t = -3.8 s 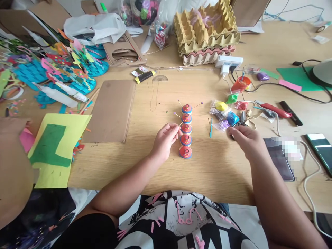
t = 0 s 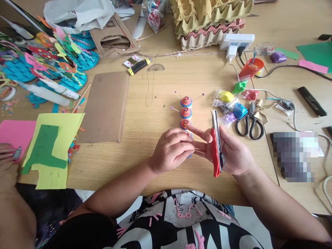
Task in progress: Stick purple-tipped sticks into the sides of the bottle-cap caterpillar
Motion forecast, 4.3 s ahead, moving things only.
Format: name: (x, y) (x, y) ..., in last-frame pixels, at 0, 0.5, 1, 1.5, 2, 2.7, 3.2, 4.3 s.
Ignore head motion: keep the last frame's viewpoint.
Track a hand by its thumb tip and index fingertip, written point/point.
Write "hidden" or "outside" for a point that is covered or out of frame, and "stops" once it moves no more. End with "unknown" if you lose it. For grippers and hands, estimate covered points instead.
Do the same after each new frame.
red utility knife: (216, 143) (220, 140) (215, 130) (212, 129) (204, 129) (206, 119) (195, 133) (223, 142)
purple-tipped stick: (184, 136) (184, 140) (172, 128) (173, 129) (176, 127) (175, 126) (175, 131) (184, 146)
left hand: (191, 151)/(196, 150) (184, 140)/(187, 140) (174, 126)/(173, 131) (175, 127)/(171, 135) (177, 127)/(175, 133) (176, 126)/(174, 132) (176, 127)/(174, 132) (189, 140)/(180, 153)
right hand: (218, 124)/(212, 142) (224, 122)/(215, 140) (218, 117)/(209, 126) (209, 133)/(206, 125) (205, 137)/(199, 123) (211, 125)/(205, 110) (200, 141)/(194, 123) (209, 143)/(210, 128)

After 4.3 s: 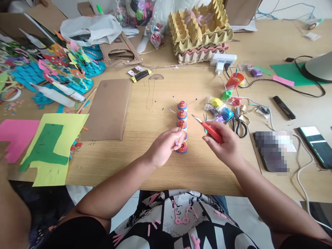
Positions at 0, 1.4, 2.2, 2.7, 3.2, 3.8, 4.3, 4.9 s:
red utility knife: (210, 131) (204, 140) (203, 140) (212, 131) (203, 141) (209, 136) (204, 141) (206, 139)
purple-tipped stick: (181, 137) (188, 135) (188, 137) (190, 133) (189, 138) stops
left hand: (184, 132)/(177, 143) (187, 135)/(189, 145) (187, 135)/(186, 147) (190, 135)/(187, 147) (190, 138)/(190, 145) (191, 138)/(188, 150) (189, 138)/(186, 148) (189, 138)/(187, 146)
right hand: (201, 136)/(201, 125) (198, 145)/(203, 142) (197, 143)/(206, 145) (205, 133)/(213, 137) (197, 144)/(205, 144) (202, 139)/(209, 141) (198, 144)/(207, 145) (199, 142)/(208, 144)

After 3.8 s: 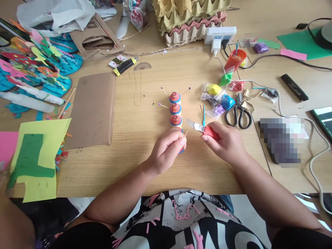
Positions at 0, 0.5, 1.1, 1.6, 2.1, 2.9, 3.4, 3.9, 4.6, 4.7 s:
red utility knife: (207, 131) (202, 138) (204, 136) (204, 135) (204, 137) (205, 133) (202, 140) (202, 137) (202, 137) (206, 131)
right hand: (198, 136)/(208, 137) (194, 143)/(205, 141) (196, 140)/(207, 140) (196, 140)/(207, 141) (195, 142)/(205, 142) (196, 139)/(207, 140) (194, 146)/(204, 144) (195, 142)/(205, 142) (195, 141)/(206, 141) (197, 136)/(208, 139)

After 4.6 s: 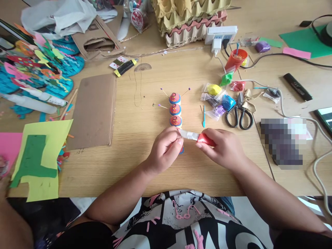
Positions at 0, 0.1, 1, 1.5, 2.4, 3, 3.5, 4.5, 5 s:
red utility knife: (201, 138) (206, 132) (208, 137) (211, 137) (200, 140) (202, 138) (204, 136) (202, 142) (218, 115)
purple-tipped stick: (182, 138) (184, 137) (190, 149) (190, 150) (181, 139) (182, 139) (182, 138) (182, 142) (180, 134)
left hand: (181, 139)/(179, 150) (182, 140)/(178, 152) (187, 150)/(182, 159) (187, 152)/(184, 160) (180, 139)/(178, 150) (181, 140)/(180, 152) (180, 140)/(179, 151) (181, 141)/(180, 152) (179, 135)/(177, 150)
right hand: (194, 142)/(206, 142) (197, 137)/(208, 140) (193, 149)/(196, 148) (201, 140)/(205, 145) (193, 145)/(206, 145) (194, 143)/(207, 144) (195, 142)/(208, 143) (195, 145)/(208, 145) (213, 121)/(217, 114)

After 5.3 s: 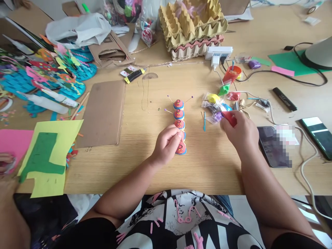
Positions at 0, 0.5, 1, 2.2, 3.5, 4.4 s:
red utility knife: (229, 117) (229, 96) (226, 95) (227, 99) stops
purple-tipped stick: (182, 131) (180, 131) (181, 129) (191, 124) (193, 108) (191, 109)
left hand: (180, 132)/(180, 143) (181, 132)/(181, 143) (180, 129)/(181, 139) (176, 125)/(178, 117) (168, 118)/(170, 108) (172, 119)/(174, 111)
right hand: (223, 119)/(227, 115) (221, 100)/(225, 97) (219, 96)/(217, 93) (189, 128)/(190, 132) (187, 109)/(191, 111) (186, 111)/(188, 113)

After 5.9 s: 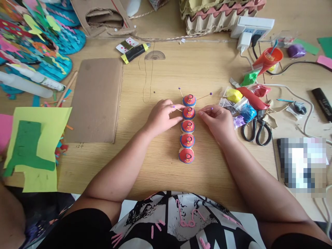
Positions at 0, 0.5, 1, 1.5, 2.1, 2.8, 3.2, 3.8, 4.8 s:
red and blue bottle-cap caterpillar: (188, 127) (188, 127) (188, 127) (188, 127) (188, 127) (188, 127) (188, 126) (189, 108) (190, 111)
left hand: (180, 117)/(185, 108) (180, 117)/(185, 108) (181, 117)/(185, 108) (181, 117)/(185, 108) (181, 117)/(184, 108) (165, 106)/(163, 94) (163, 98)/(156, 92) (162, 96)/(156, 92) (185, 133)/(182, 124)
right hand: (198, 112)/(199, 114) (198, 112)/(198, 114) (199, 114)/(198, 115) (199, 114)/(198, 115) (199, 116)/(201, 107) (220, 118)/(228, 105) (184, 163)/(182, 151) (186, 140)/(183, 130) (219, 116)/(220, 115)

